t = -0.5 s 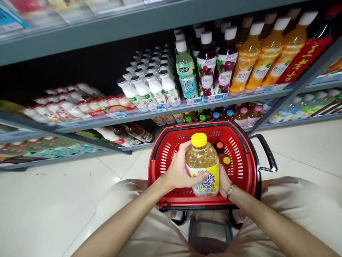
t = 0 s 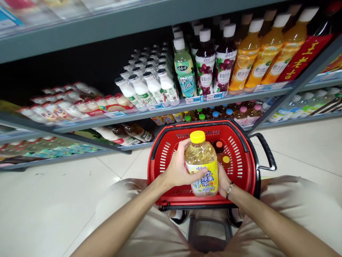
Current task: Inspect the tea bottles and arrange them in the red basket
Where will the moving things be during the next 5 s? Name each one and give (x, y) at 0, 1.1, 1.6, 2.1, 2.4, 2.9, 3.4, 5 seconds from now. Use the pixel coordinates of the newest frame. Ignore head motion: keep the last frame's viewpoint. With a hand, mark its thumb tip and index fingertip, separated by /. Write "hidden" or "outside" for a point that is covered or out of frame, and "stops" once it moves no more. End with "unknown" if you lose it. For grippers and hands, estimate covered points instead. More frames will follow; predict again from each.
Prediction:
yellow-capped fruit green tea bottle: (201, 165) (196, 156) (197, 160) (205, 163) (188, 158) (208, 164) (214, 162) (214, 163)
left hand: (205, 171)/(194, 141) (191, 137)/(190, 134) (191, 138)/(190, 138) (195, 145)/(200, 148) (189, 150)/(190, 142) (212, 171)/(214, 156) (223, 169)/(221, 160) (194, 117)/(191, 117)
right hand: (208, 156)/(196, 162) (202, 166)/(200, 161) (201, 161)/(196, 162) (212, 155)/(195, 166) (199, 159)/(192, 168) (199, 199)/(197, 193) unknown

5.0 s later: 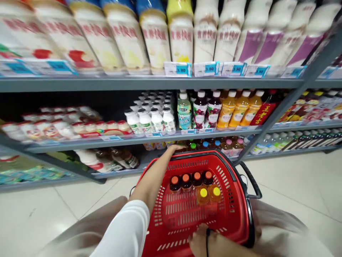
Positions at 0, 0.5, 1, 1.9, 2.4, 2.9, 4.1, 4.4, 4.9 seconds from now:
green-capped Longjing tea bottle: hidden hidden (108, 170) (190, 180) (189, 191) (182, 189) (180, 190) (181, 193) (187, 196)

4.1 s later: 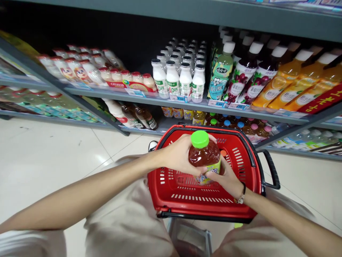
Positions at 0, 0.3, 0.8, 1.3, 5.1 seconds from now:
green-capped Longjing tea bottle: (204, 158) (204, 162) (211, 166) (199, 160) (202, 169)
left hand: (205, 169)/(216, 146) (211, 154)/(213, 138) (215, 141)/(212, 139) (203, 121)/(206, 133) unknown
right hand: (205, 173)/(208, 156) (213, 161)/(202, 161) (219, 152)/(201, 157) (204, 174)/(201, 164) (224, 180)/(226, 179)

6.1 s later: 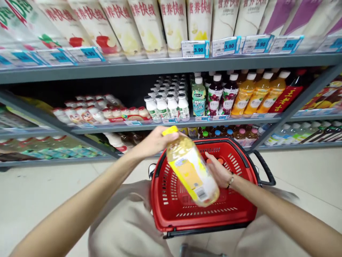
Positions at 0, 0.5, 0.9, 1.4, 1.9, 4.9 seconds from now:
yellow-capped fruit green tea bottle: (191, 168) (203, 160) (199, 162) (198, 167) (201, 169) (205, 171)
left hand: (184, 135)/(183, 142) (201, 154)/(206, 137) (200, 165)/(206, 148) (197, 155)/(202, 146) (197, 161)/(203, 145) (204, 156)/(205, 148)
right hand: (204, 152)/(192, 173) (206, 161)/(203, 165) (198, 175)/(202, 165) (199, 171)/(198, 171) (204, 172)/(200, 174) (205, 160)/(195, 171)

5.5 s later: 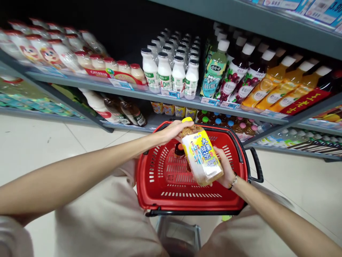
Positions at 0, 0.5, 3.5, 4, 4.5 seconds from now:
yellow-capped fruit green tea bottle: (200, 153) (194, 170) (181, 165) stops
green-capped Longjing tea bottle: hidden hidden (179, 119) (120, 125) (202, 219)
left hand: (195, 123)/(195, 131) (193, 155)/(175, 153) (179, 114)/(177, 116) (108, 113)/(102, 117) (183, 165)/(182, 163)
right hand: (211, 146)/(195, 154) (201, 159)/(193, 171) (202, 210)/(203, 205) (198, 222)/(214, 208) unknown

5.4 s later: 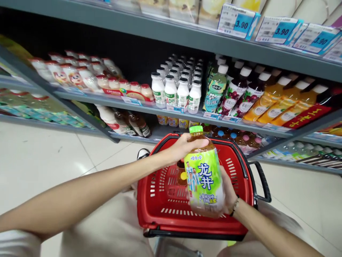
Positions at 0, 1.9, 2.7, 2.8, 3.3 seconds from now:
green-capped Longjing tea bottle: (203, 173) (199, 174) (201, 156) stops
left hand: (212, 144)/(209, 147) (211, 167)/(206, 160) (194, 129)/(200, 137) (194, 131)/(200, 137) (192, 128)/(200, 132)
right hand: (214, 162)/(189, 172) (205, 168)/(189, 181) (204, 181)/(217, 153) (208, 178)/(221, 153) (210, 177)/(218, 156)

